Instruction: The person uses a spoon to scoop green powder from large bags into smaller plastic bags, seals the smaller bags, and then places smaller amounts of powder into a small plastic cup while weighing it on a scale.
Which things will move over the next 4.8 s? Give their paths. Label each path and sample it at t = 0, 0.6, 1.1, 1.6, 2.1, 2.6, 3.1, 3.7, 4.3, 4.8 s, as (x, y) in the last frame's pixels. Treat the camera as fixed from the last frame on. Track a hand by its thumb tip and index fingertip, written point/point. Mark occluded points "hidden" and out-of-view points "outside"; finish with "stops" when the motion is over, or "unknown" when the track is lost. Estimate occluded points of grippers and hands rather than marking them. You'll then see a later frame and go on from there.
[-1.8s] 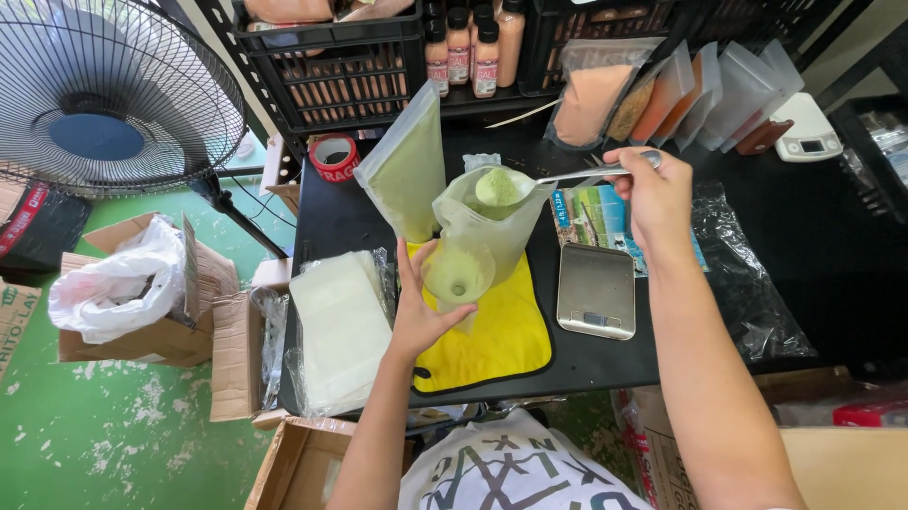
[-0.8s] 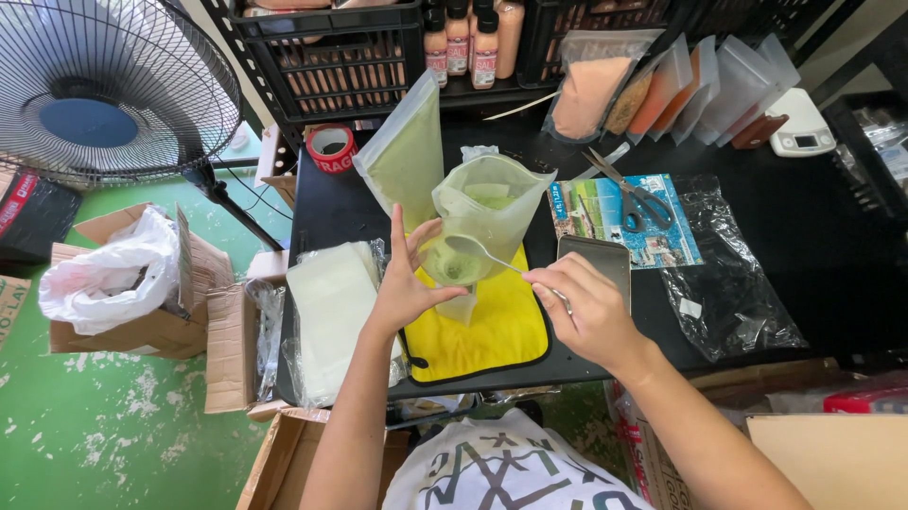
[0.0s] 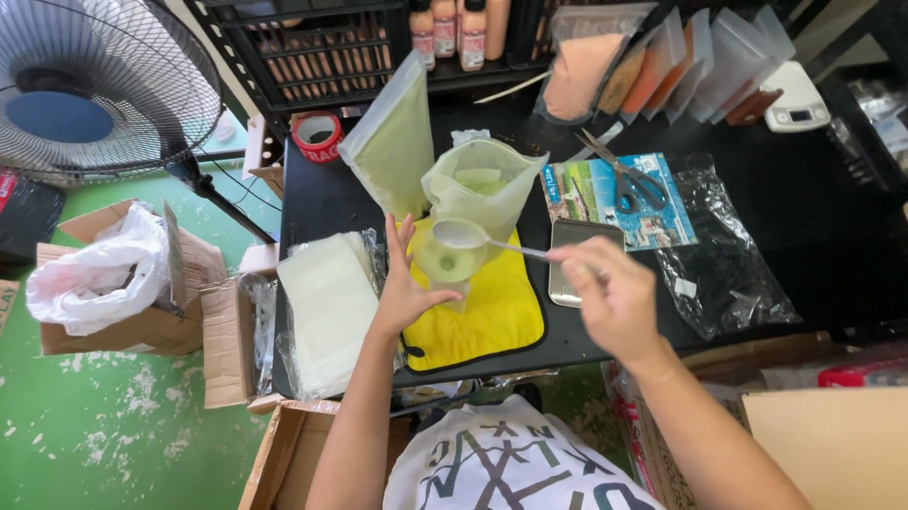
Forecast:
metal spoon: (514, 248) (717, 274) (788, 318) (801, 288) (815, 289) (801, 273) (538, 173) (546, 169) (553, 166) (607, 161)
clear plastic funnel: (451, 254) (492, 260) (624, 211) (670, 192) (679, 170) (662, 182) (676, 195) stops
small plastic zip pouch: (451, 292) (490, 301) (591, 258) (613, 256) (629, 248) stops
left hand: (465, 300)/(382, 215) (494, 295)/(455, 235) (604, 261)/(574, 192) (617, 233)/(613, 190) (625, 221)/(608, 206) (619, 232)/(605, 214) (482, 256)/(461, 246) (450, 185)/(441, 180) (446, 177)/(444, 152) (509, 220)/(516, 214)
right hand: (567, 261)/(546, 259) (813, 302)/(805, 305) (888, 374)/(883, 374) outside/(903, 340) outside (907, 325)/(902, 325) (574, 154)/(560, 157) (502, 167)/(500, 177) (611, 147)/(590, 147) (687, 150)/(670, 143)

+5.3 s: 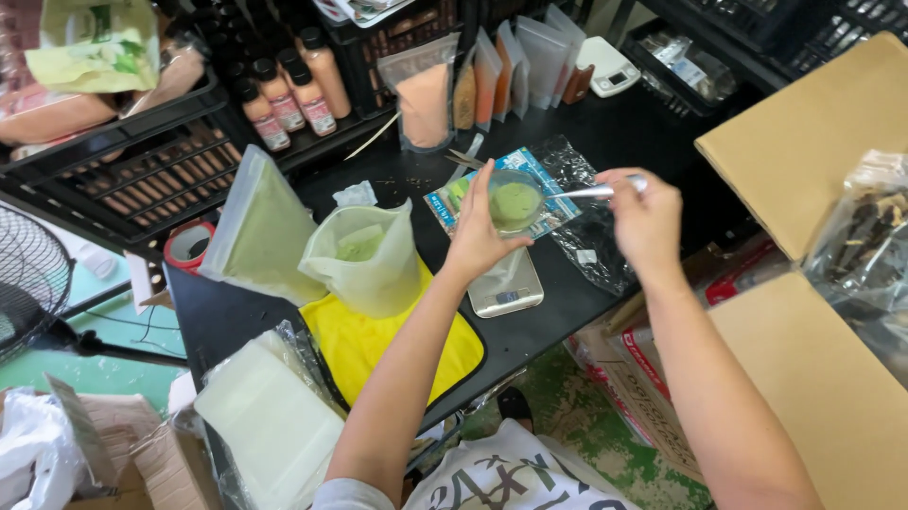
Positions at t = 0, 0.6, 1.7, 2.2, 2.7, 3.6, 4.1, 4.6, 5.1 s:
metal spoon: (565, 194) (560, 203) (555, 204) (452, 174) (465, 172) (483, 169) (560, 187) (555, 192) (568, 188)
clear plastic funnel: (511, 203) (519, 199) (515, 197) (489, 202) (481, 201) (498, 190) (509, 190) stops
left hand: (532, 244)/(491, 155) (523, 230)/(481, 141) (519, 227)/(479, 135) (517, 228)/(449, 157) (519, 225)/(444, 162) (520, 223)/(479, 169) (519, 221)/(453, 149) stops
right hand: (616, 181)/(598, 178) (590, 195)/(575, 196) (580, 196)/(568, 199) (518, 147)/(496, 146) (344, 245)/(351, 250) (547, 140)/(530, 139) (616, 170)/(598, 169) (607, 173)/(587, 174) (633, 174)/(612, 170)

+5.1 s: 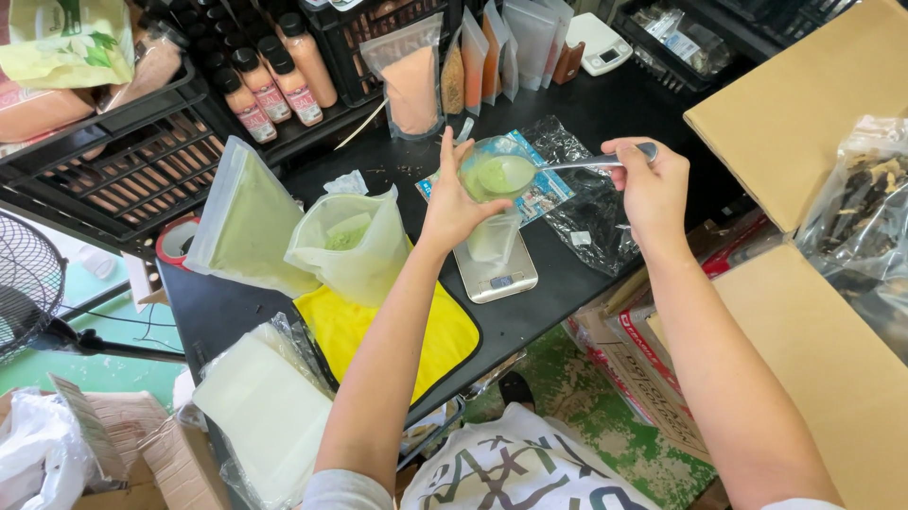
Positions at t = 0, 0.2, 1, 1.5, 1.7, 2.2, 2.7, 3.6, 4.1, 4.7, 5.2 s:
metal spoon: (559, 166) (560, 169) (559, 177) (566, 169) (560, 176) (566, 172) (569, 172) (568, 172) (558, 182) (576, 167) (578, 167)
right hand: (624, 149)/(603, 145) (625, 155)/(606, 149) (613, 160)/(590, 160) (630, 155)/(609, 152) (618, 160)/(596, 159) (633, 159)/(610, 155) (640, 160)/(621, 154) (637, 160)/(618, 155) (622, 165)/(603, 163) (645, 159)/(627, 153) (648, 158)/(630, 152)

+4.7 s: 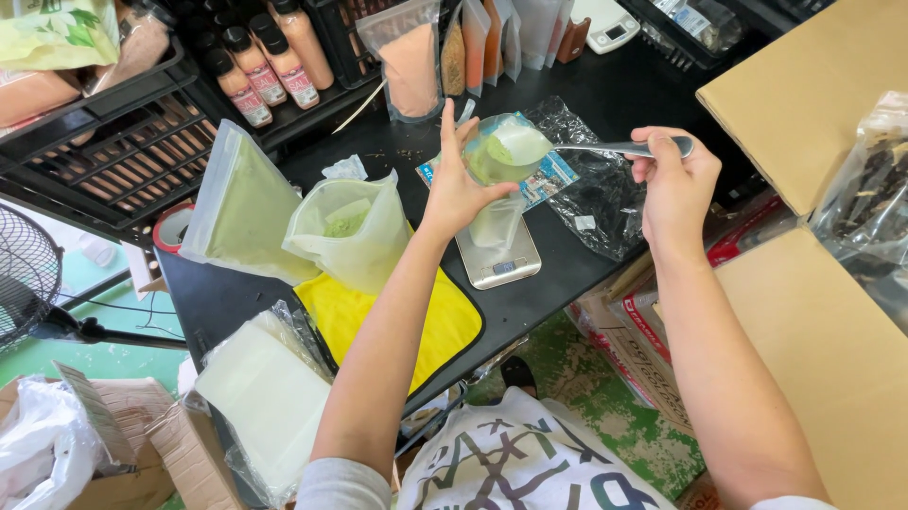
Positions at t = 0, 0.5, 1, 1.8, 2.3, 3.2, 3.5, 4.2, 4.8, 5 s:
metal spoon: (582, 147) (583, 147) (575, 153) (571, 152) (573, 150) (454, 127) (410, 173) (383, 225) stops
clear plastic funnel: (499, 152) (499, 153) (498, 155) (500, 153) (500, 153) (429, 210) (403, 297) (389, 324) (372, 350) (372, 350)
small plastic zip pouch: (495, 224) (495, 224) (495, 224) (495, 224) (495, 224) (495, 224) (495, 224) (495, 224) (498, 250) (462, 287)
left hand: (518, 188)/(445, 98) (517, 190)/(443, 100) (517, 191)/(444, 101) (519, 191)/(445, 101) (518, 188)/(449, 103) (445, 232)/(360, 196) (410, 307)/(341, 304) (402, 325)/(352, 324) (458, 242)/(460, 238) (427, 285)/(429, 280)
right hand: (654, 138)/(635, 132) (658, 137)/(639, 131) (645, 142)/(625, 136) (642, 143)/(622, 137) (648, 141)/(624, 141) (540, 96)/(526, 100) (466, 134)/(452, 136) (510, 200)/(514, 158) (522, 242)/(517, 242) (496, 267)/(490, 268)

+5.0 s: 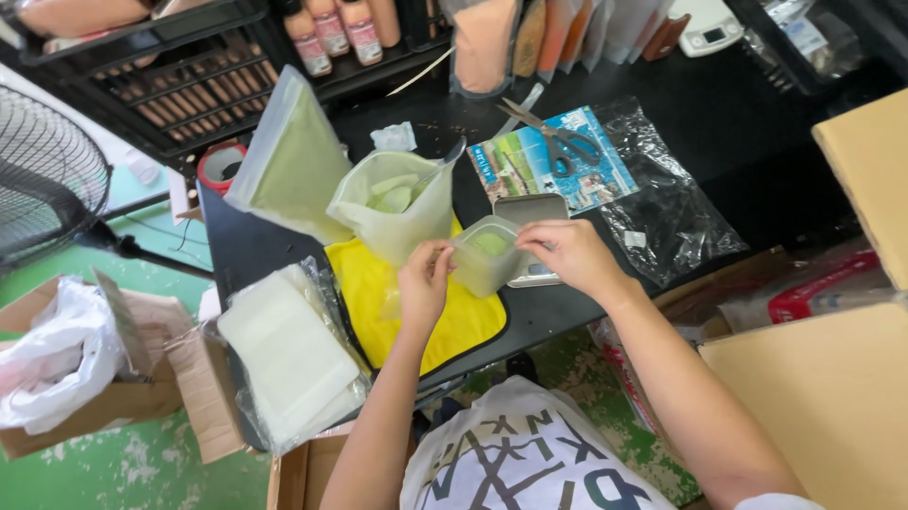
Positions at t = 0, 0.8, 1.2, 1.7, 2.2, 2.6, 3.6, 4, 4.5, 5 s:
small plastic zip pouch: (485, 256) (433, 291) (430, 305) (459, 294) (512, 267) (517, 257) (644, 189) (670, 188) (646, 179) (646, 179)
left hand: (448, 250)/(452, 246) (427, 271)/(423, 268) (427, 275)/(433, 269) (444, 242)/(450, 248) (494, 206)/(498, 213) (489, 198)/(494, 204) (485, 199)/(489, 191) (489, 211)/(497, 241) (346, 320)/(341, 314) (313, 370)/(309, 352)
right hand: (522, 245)/(515, 245) (431, 285)/(425, 253) (424, 274)/(436, 271) (457, 244)/(470, 245) (530, 220)/(544, 223) (565, 219)/(582, 227) (655, 188)/(658, 191) (643, 182)/(673, 171) (399, 295)/(418, 302) (349, 323)/(361, 323)

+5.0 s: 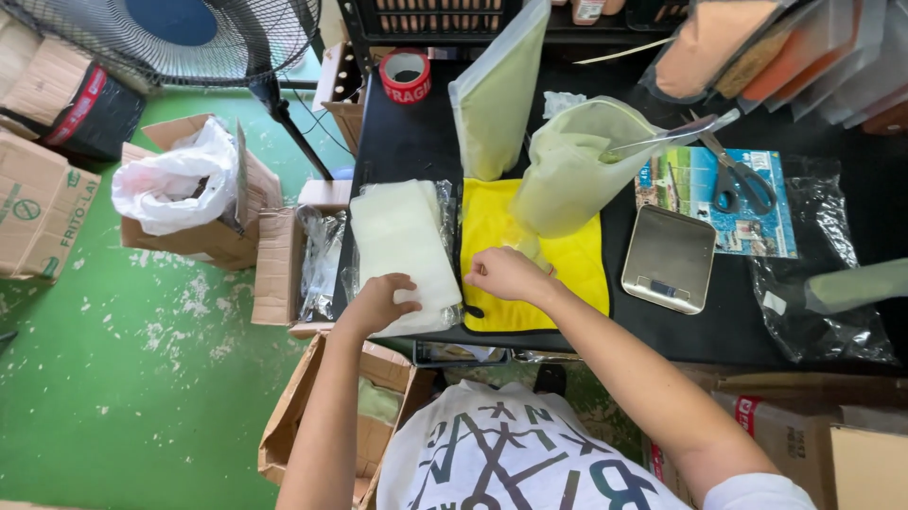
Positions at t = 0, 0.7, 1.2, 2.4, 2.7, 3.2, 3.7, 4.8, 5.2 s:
metal spoon: (660, 139) (660, 139) (660, 139) (660, 139) (660, 139) (660, 139) (660, 139) (660, 139) (632, 130)
clear plastic funnel: (528, 252) (528, 252) (528, 252) (528, 252) (528, 252) (528, 252) (528, 252) (490, 195) (486, 199)
small plastic zip pouch: (403, 252) (467, 195) (475, 125) (512, 178) (507, 185) (521, 209) (462, 232) (489, 249) (486, 254)
left hand: (414, 306)/(413, 288) (470, 232)/(474, 228) (472, 148)/(482, 146) (440, 165)/(423, 154) (439, 175)/(429, 169) (429, 192)/(442, 200) (503, 260)/(500, 186) (524, 260)/(472, 196) (514, 254)/(461, 198)
right hand: (469, 280)/(476, 284) (470, 226)/(464, 240) (484, 152)/(476, 154) (552, 221)/(554, 174) (541, 227)/(547, 180) (568, 244)/(565, 200) (496, 246)/(489, 222) (519, 227)/(509, 211) (636, 118)/(642, 111)

